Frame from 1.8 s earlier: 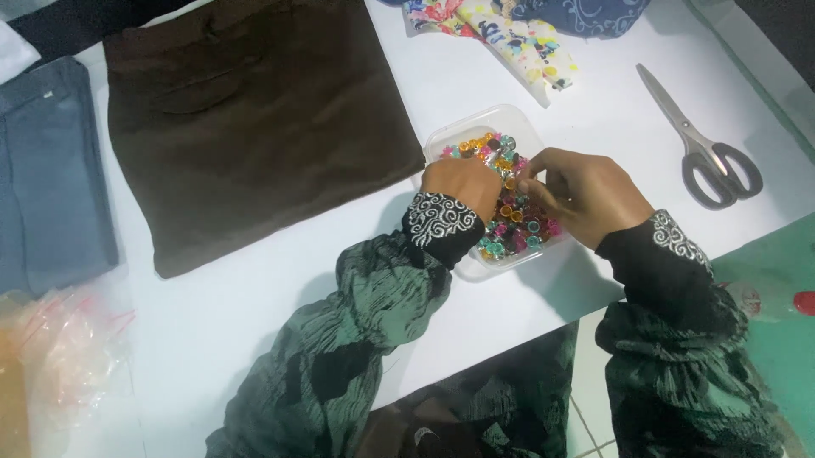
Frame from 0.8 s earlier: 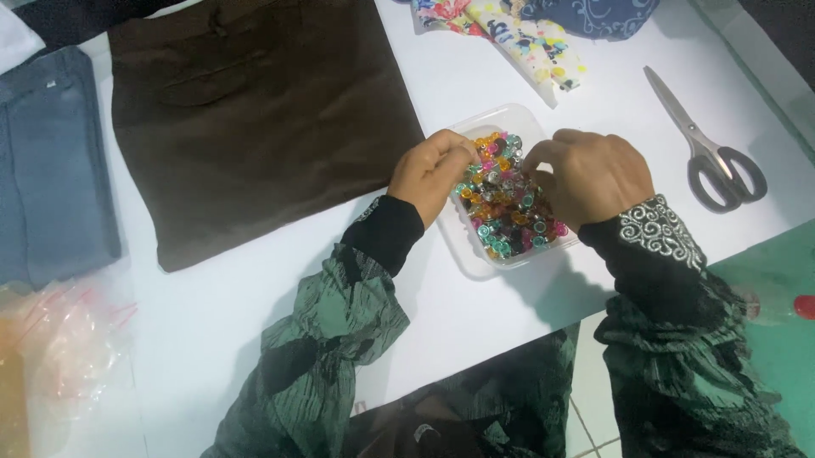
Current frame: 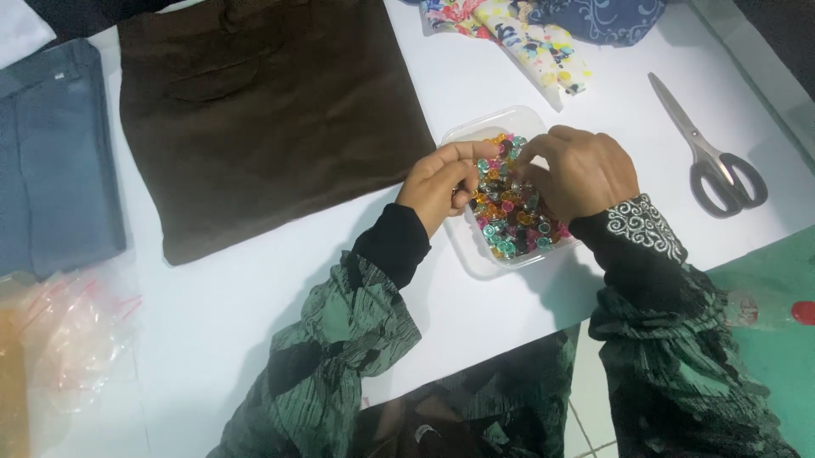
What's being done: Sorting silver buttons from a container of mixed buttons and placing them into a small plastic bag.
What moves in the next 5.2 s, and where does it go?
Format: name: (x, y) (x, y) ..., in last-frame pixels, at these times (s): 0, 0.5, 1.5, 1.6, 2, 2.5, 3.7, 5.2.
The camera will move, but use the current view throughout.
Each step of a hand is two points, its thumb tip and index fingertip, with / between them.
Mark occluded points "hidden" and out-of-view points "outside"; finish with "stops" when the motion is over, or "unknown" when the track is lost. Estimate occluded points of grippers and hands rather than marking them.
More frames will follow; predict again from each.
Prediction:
left hand: (467, 171)/(493, 150) (360, 226)/(386, 208) (206, 260)/(233, 242) (209, 265)/(233, 244) (204, 266)/(233, 260) (240, 264)/(251, 257) (250, 266)/(247, 264) (240, 262)/(244, 259)
right hand: (521, 168)/(524, 159) (530, 185)/(528, 180) (279, 257)/(260, 254) (280, 262)/(261, 256) (284, 266)/(269, 255) (287, 258)/(280, 255) (292, 262)/(275, 254) (269, 288)/(250, 275)

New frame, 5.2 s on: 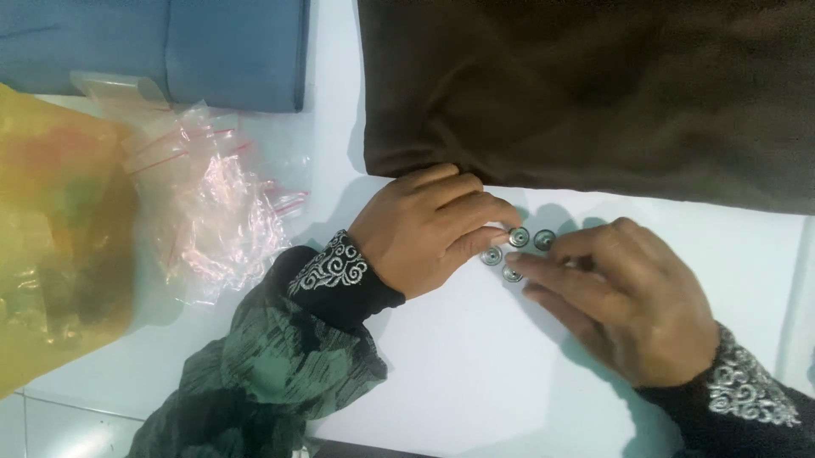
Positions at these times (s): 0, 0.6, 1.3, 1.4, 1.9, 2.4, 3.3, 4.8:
silver button: (513, 272) hidden hidden hidden hidden (526, 293) stops
left hand: (507, 229)/(510, 225) (521, 256)/(535, 238) outside outside outside outside outside (482, 263)/(482, 233)
right hand: (530, 288)/(520, 260) (553, 309)/(548, 300) outside outside outside outside outside (542, 253)/(543, 248)

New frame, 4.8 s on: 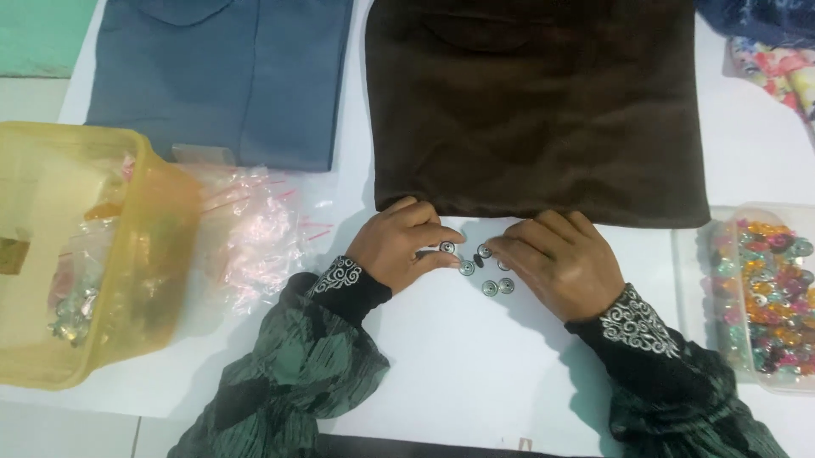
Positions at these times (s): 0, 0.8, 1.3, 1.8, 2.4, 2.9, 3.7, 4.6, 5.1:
silver button: (490, 289) (490, 289) (490, 289) (490, 289) (490, 289) (490, 289) (490, 289) (495, 296) (492, 313)
silver button: (506, 286) (506, 286) (506, 286) (506, 286) (506, 286) (506, 286) (506, 286) (507, 296) (521, 308)
silver button: hidden hidden hidden (463, 269) (463, 269) (463, 269) (463, 269) (478, 295) (477, 313)
left hand: (459, 262)/(457, 241) (480, 271)/(480, 261) (475, 258)/(479, 255) (454, 250)/(454, 243) (460, 260)/(464, 254) (459, 260)/(471, 248) (465, 260)/(479, 247) (481, 276)/(468, 274) (472, 266)/(479, 263)
right hand: (498, 250)/(498, 246) (510, 246)/(509, 236) (500, 263)/(500, 252) (482, 268)/(484, 257) (485, 255)/(487, 249) (510, 281)/(503, 233) (510, 265)/(494, 232) (487, 315)/(477, 283) (480, 329)/(471, 298)

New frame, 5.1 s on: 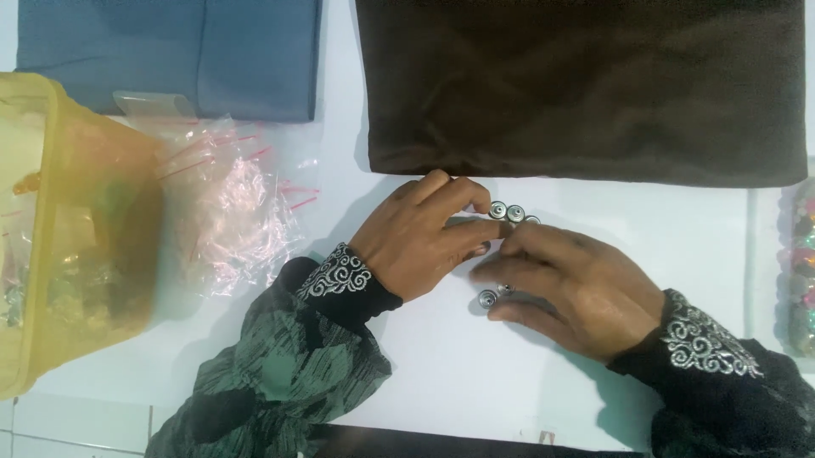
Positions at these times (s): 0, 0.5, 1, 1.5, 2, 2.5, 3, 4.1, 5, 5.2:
silver button: (504, 291) (512, 296) (519, 301) stops
left hand: (482, 235)/(491, 232) (484, 245)/(506, 219) (553, 271)/(570, 238) outside (800, 234)/outside outside outside outside outside outside
right hand: (490, 313)/(479, 276) (499, 314)/(506, 311) (676, 308)/(675, 283) outside outside outside outside outside outside outside

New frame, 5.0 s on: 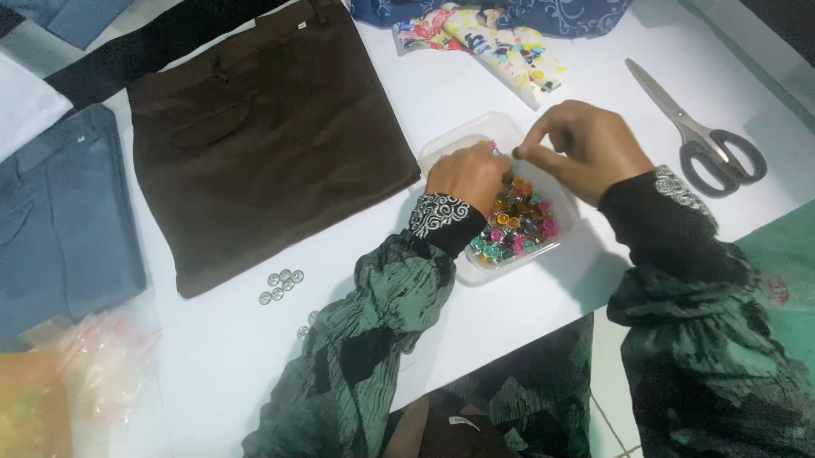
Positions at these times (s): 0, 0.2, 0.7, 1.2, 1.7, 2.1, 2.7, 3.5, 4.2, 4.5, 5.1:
dark-rimmed silver button: hidden hidden hidden hidden hidden hidden (265, 298) (265, 298) (277, 303) (285, 305) (285, 305)
left hand: (499, 183)/(497, 174) (508, 192)/(501, 181) (501, 176)/(505, 173) (498, 182)/(506, 181) (266, 263)/(262, 259) (261, 307)/(255, 301) (266, 323)/(247, 288) (254, 312)/(247, 307) (260, 319)/(246, 303) stops
right hand: (524, 152)/(528, 147) (537, 135)/(538, 137) (561, 133)/(560, 137) (528, 139)/(529, 146) (319, 275)/(318, 270) (285, 302)/(278, 298) (281, 301)/(255, 287) (287, 293)/(274, 283) (268, 302)/(262, 300) (290, 287)/(278, 277) (292, 289)/(284, 281)

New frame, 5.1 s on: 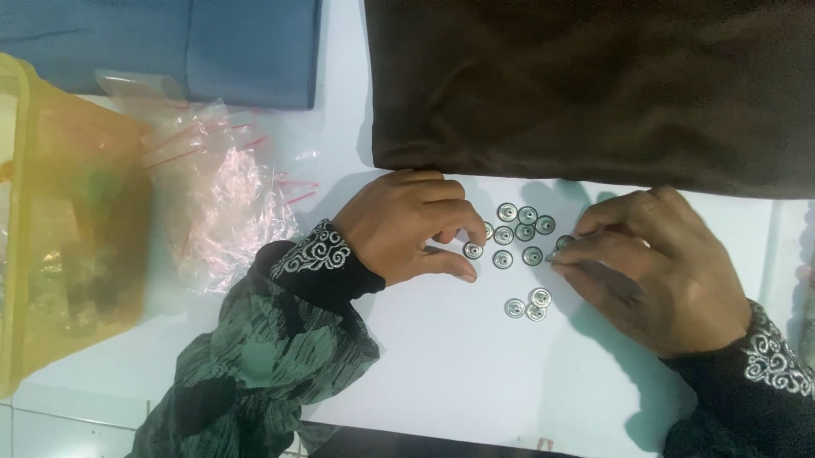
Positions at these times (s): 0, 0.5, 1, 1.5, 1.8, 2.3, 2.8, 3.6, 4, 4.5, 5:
dark-rimmed silver button: (486, 230) (486, 230) (486, 230) (486, 230) (486, 230) (486, 230) (486, 230) (513, 228) (516, 228) (516, 228) hidden
left hand: (476, 276)/(470, 245) (477, 276)/(469, 246) (477, 278)/(470, 246) (476, 278)/(469, 247) (475, 278)/(469, 248) (473, 279)/(468, 249) (474, 278)/(463, 252) (478, 279)/(470, 249) (478, 272)/(475, 257) (502, 299)/(495, 292) (660, 359)/(654, 354)
right hand: (557, 263)/(565, 252) (550, 277)/(548, 253) (551, 250)/(542, 224) (540, 238)/(530, 217) (554, 234)/(552, 224) (527, 252)/(531, 236) (524, 248)/(510, 232) (521, 247)/(512, 231) (504, 337)/(490, 307) (590, 417)/(578, 388) (598, 428)/(604, 409)

